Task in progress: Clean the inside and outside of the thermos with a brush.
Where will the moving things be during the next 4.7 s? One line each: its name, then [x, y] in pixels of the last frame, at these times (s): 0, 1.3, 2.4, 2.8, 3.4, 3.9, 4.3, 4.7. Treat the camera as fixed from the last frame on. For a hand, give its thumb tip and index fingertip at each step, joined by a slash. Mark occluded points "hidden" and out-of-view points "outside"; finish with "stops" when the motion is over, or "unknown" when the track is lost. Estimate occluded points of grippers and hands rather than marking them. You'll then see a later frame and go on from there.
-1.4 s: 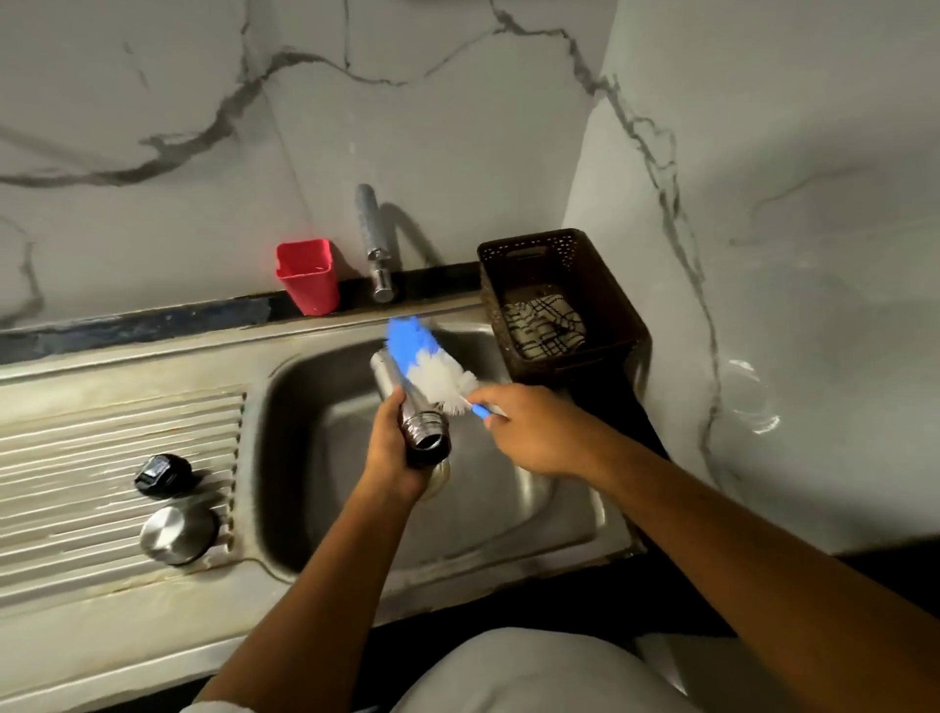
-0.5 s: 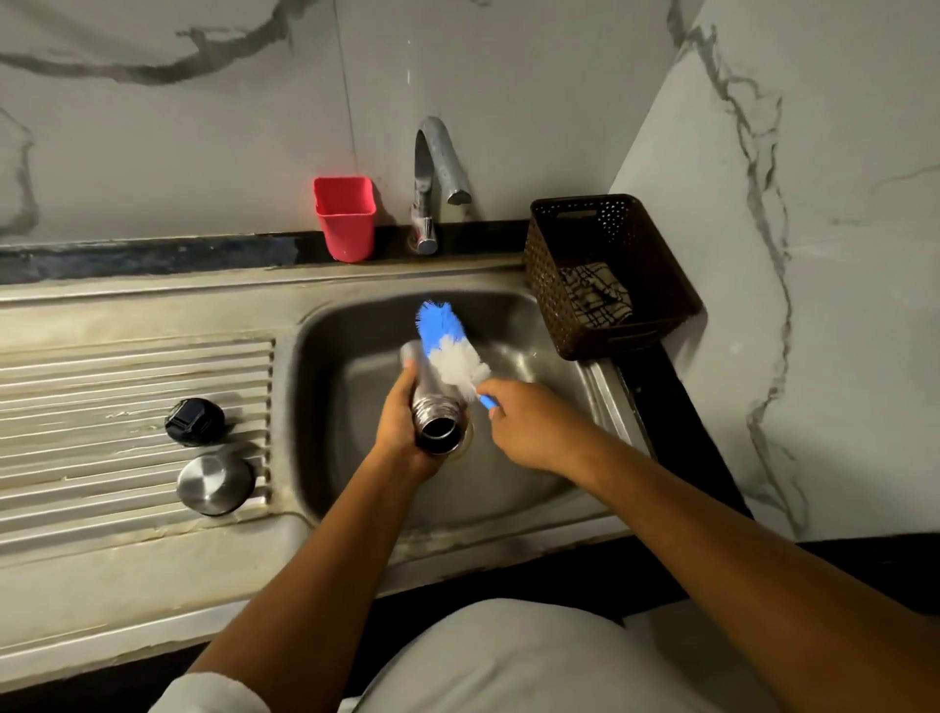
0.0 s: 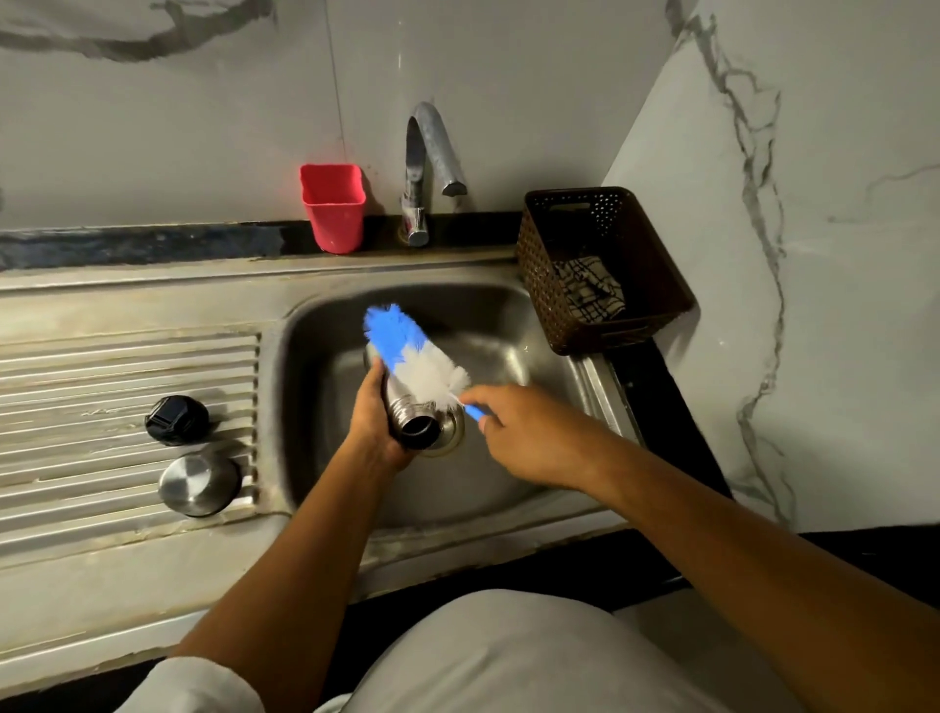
stainless steel thermos: [401, 403] [399, 383] [416, 393] [423, 391] [402, 387] [421, 389] [425, 391] [415, 411]
blue and white bottle brush: [430, 375] [452, 376] [451, 369] [452, 363] [432, 367] [447, 348] [394, 314] [439, 313]
left hand: [395, 357]/[434, 362] [387, 352]/[410, 370] [399, 371]/[420, 382] [411, 366]/[430, 377] [387, 351]/[416, 363] [402, 364]/[441, 376] [400, 346]/[440, 360] [447, 400]/[417, 372]
right hand: [487, 420]/[465, 414] [497, 411]/[477, 397] [499, 416]/[483, 416] [497, 414]/[476, 408] [486, 423]/[460, 407] [473, 434]/[464, 375] [428, 403]/[432, 356] [487, 368]/[486, 386]

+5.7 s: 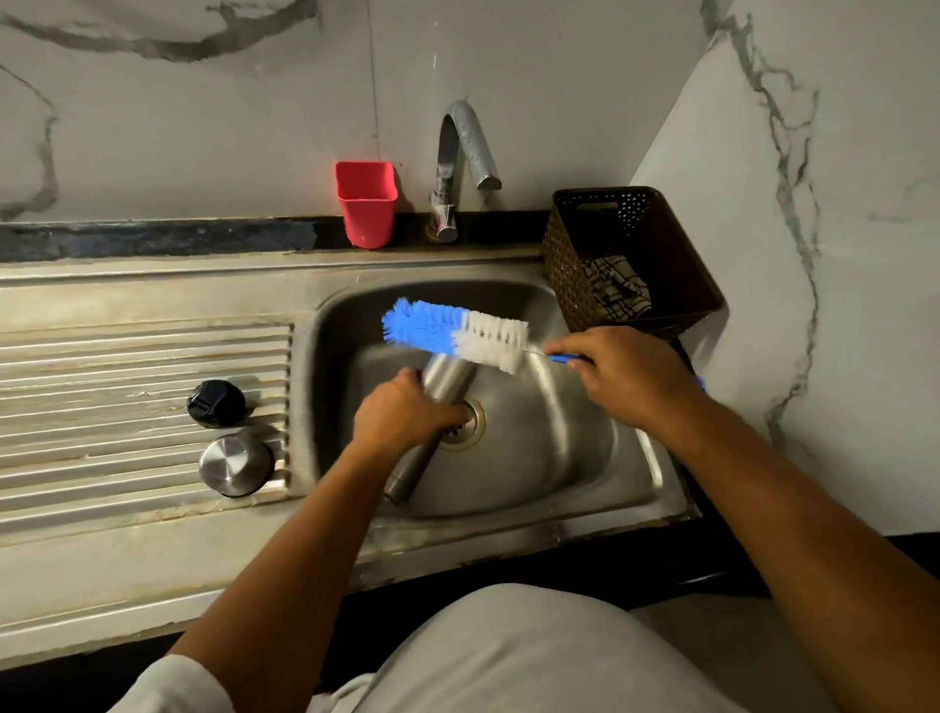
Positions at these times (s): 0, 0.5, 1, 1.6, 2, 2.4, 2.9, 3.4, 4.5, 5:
stainless steel thermos: [430, 415] [434, 396] [418, 411] [453, 413] [433, 413] [427, 407] [447, 396] [425, 400] [441, 415] [447, 420]
blue and white bottle brush: [493, 341] [488, 329] [504, 336] [497, 323] [511, 327] [520, 333] [516, 335] [525, 321] [526, 364] [522, 351]
left hand: [469, 413]/[422, 388] [467, 409]/[433, 357] [460, 409]/[416, 374] [483, 395]/[469, 386] [470, 395]/[457, 387] [461, 385]/[439, 371] [477, 396]/[435, 360] [459, 397]/[416, 371] [476, 421]/[459, 378] [469, 401]/[474, 404]
right hand: [571, 356]/[542, 342] [561, 337]/[530, 329] [583, 354]/[561, 344] [578, 354]/[557, 337] [589, 355]/[570, 338] [595, 371]/[574, 355] [577, 361]/[554, 381] [593, 359]/[566, 371] [585, 371]/[561, 389] [571, 372]/[549, 371]

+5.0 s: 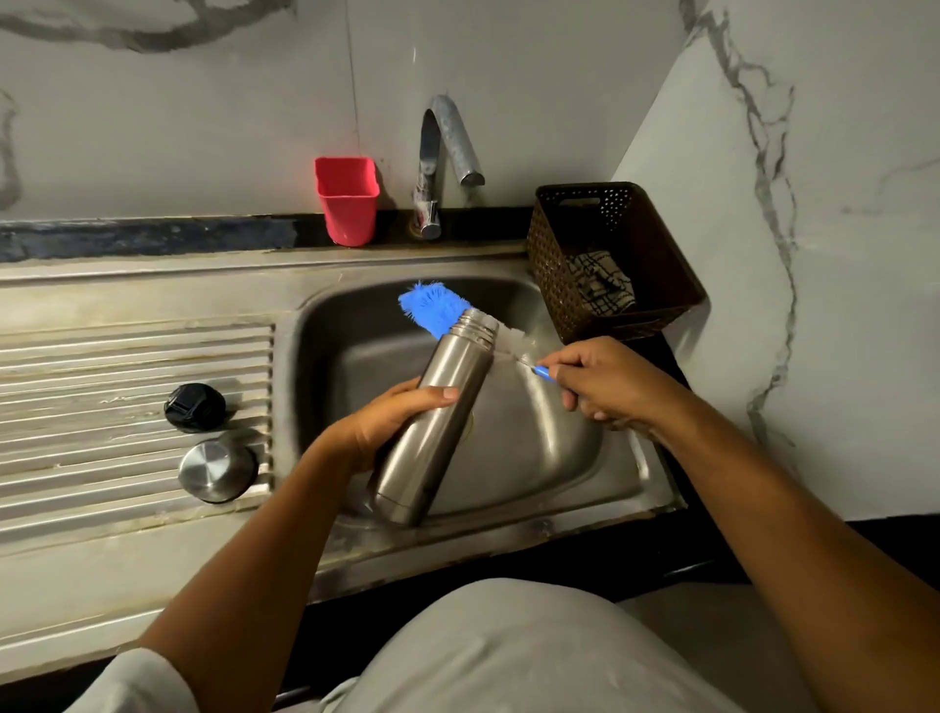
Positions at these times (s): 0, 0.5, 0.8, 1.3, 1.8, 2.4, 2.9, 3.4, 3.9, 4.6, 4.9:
stainless steel thermos: [435, 418] [423, 407] [416, 408] [438, 418] [427, 393] [448, 401] [419, 402] [421, 398] [313, 326] [144, 296] [150, 301]
blue and white bottle brush: [508, 347] [517, 361] [516, 362] [495, 353] [490, 335] [483, 317] [501, 322] [487, 324] [441, 361] [393, 389] [391, 391]
left hand: [456, 399]/[461, 401] [443, 392]/[455, 391] [445, 385]/[451, 408] [476, 432]/[464, 400] [465, 395]/[431, 362] [490, 387]/[455, 354] [458, 364]/[431, 360] [456, 357]/[434, 347] [345, 310]/[298, 285] [207, 293]/[125, 276] [215, 325]/[117, 290]
right hand: [558, 367]/[536, 367] [581, 380]/[562, 379] [585, 385]/[564, 383] [565, 355]/[549, 348] [563, 341]/[544, 344] [540, 336]/[528, 329] [575, 355]/[561, 334] [558, 363]/[548, 341] [479, 388]/[472, 397] [429, 405]/[424, 419] [427, 406]/[423, 421]

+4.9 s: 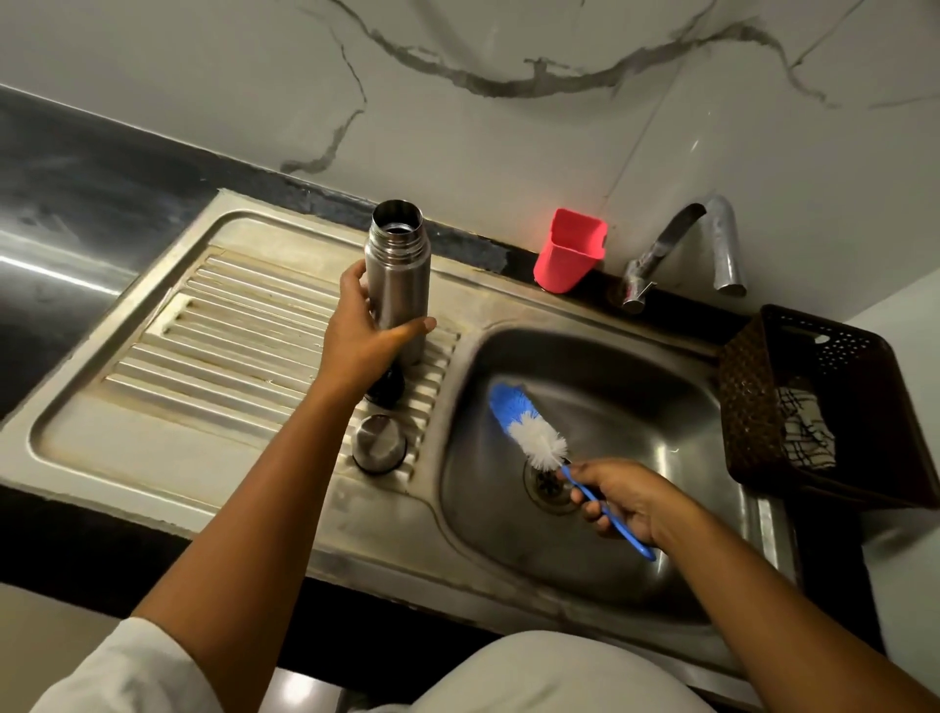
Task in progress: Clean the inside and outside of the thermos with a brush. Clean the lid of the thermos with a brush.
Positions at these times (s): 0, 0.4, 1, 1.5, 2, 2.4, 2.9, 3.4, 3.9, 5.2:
blue and white bottle brush: [539, 441] [543, 450] [662, 465] [709, 540] [695, 513] [699, 482] [729, 463] [693, 453] [723, 423] [649, 425]
black thermos stopper lid: [386, 388] [372, 371] [559, 451] [632, 504] [632, 507] [622, 484] [605, 459] [650, 462] [589, 442] [600, 429]
left hand: [434, 326]/[376, 269] [393, 387]/[367, 363] [581, 433]/[546, 448] [646, 525]/[619, 495] [645, 529]/[615, 491] [628, 505]/[605, 469] [617, 479]/[589, 447] [653, 482]/[635, 448] [590, 450]/[567, 426] [605, 451]/[593, 418]
right hand: [568, 473]/[557, 484] [575, 484]/[562, 496] [698, 543]/[683, 521] [780, 599]/[740, 559] [773, 567]/[732, 539] [774, 530]/[741, 501] [814, 508]/[775, 478] [760, 496]/[726, 472] [801, 467]/[768, 447] [708, 458]/[677, 441]

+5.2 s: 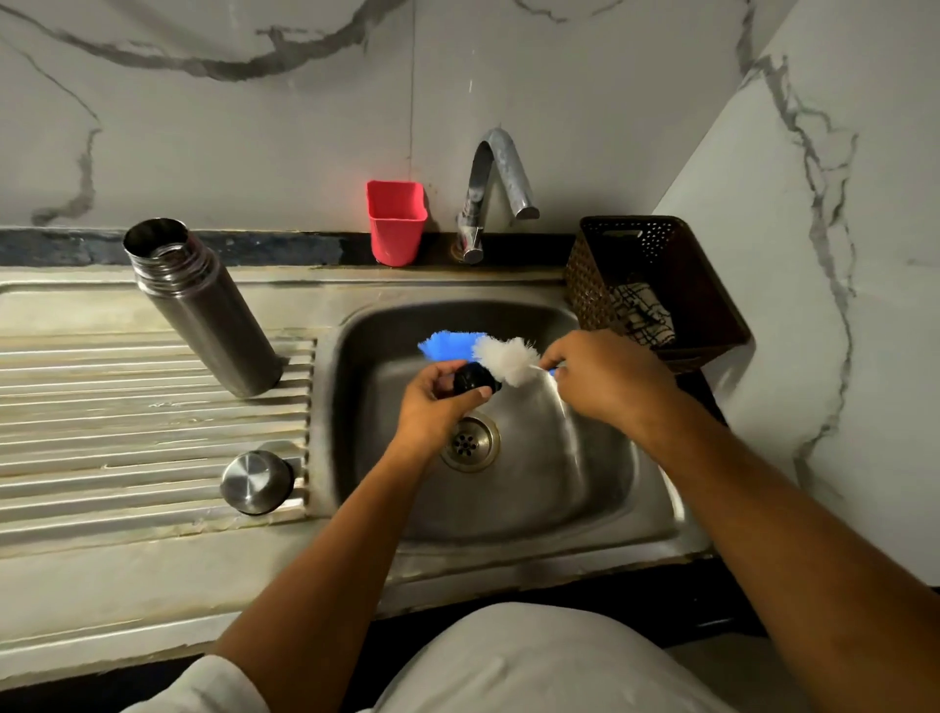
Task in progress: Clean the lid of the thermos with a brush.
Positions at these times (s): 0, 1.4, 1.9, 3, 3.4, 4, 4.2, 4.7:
black thermos stopper lid: [473, 379] [448, 390] [464, 382] [456, 389] [461, 383] [491, 377] [447, 370] [483, 367]
left hand: [486, 397]/[467, 372] [460, 415]/[440, 382] [476, 407]/[459, 372] [470, 405]/[448, 381] [475, 403]/[454, 378] [495, 383]/[481, 365] [445, 365]/[447, 355] [479, 368]/[471, 369]

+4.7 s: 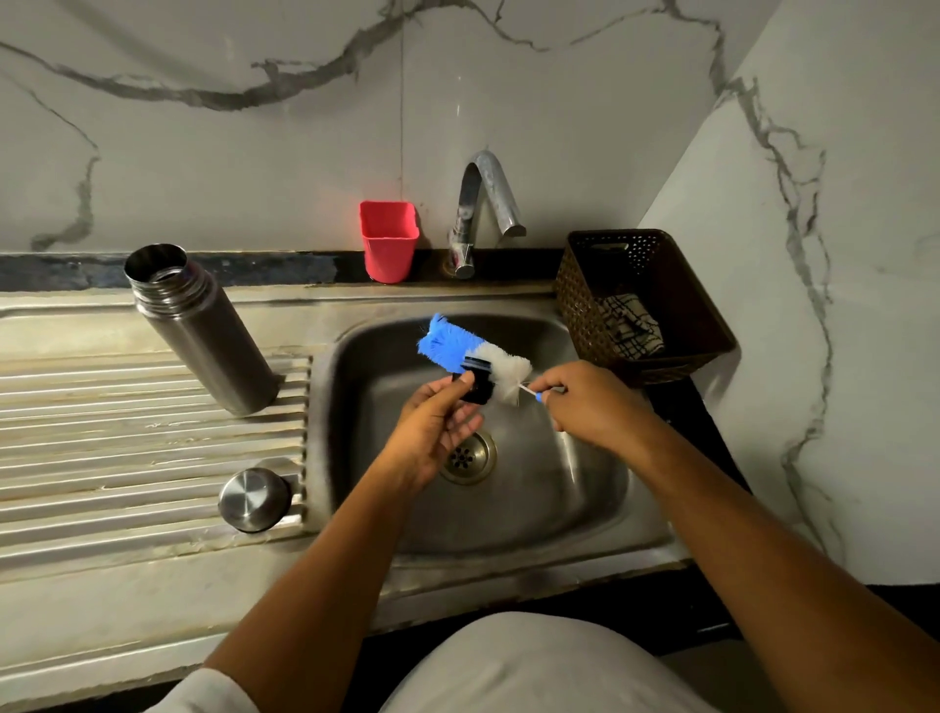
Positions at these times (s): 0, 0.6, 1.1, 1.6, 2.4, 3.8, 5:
blue and white bottle brush: [504, 373] [502, 380] [513, 363] [494, 346] [505, 353] [507, 372] [553, 381]
black thermos stopper lid: [476, 379] [460, 392] [459, 385] [445, 384] [457, 379] [480, 397] [484, 374]
left hand: [472, 381]/[464, 382] [454, 377]/[458, 385] [450, 382]/[450, 397] [443, 391]/[434, 387] [448, 387]/[448, 383] [475, 400]/[472, 395] [473, 386]/[472, 382]
right hand: [547, 391]/[529, 389] [557, 393]/[537, 393] [572, 382]/[550, 378] [556, 364]/[534, 352] [568, 373]/[546, 368] [563, 390]/[540, 374] [616, 394]/[592, 394]

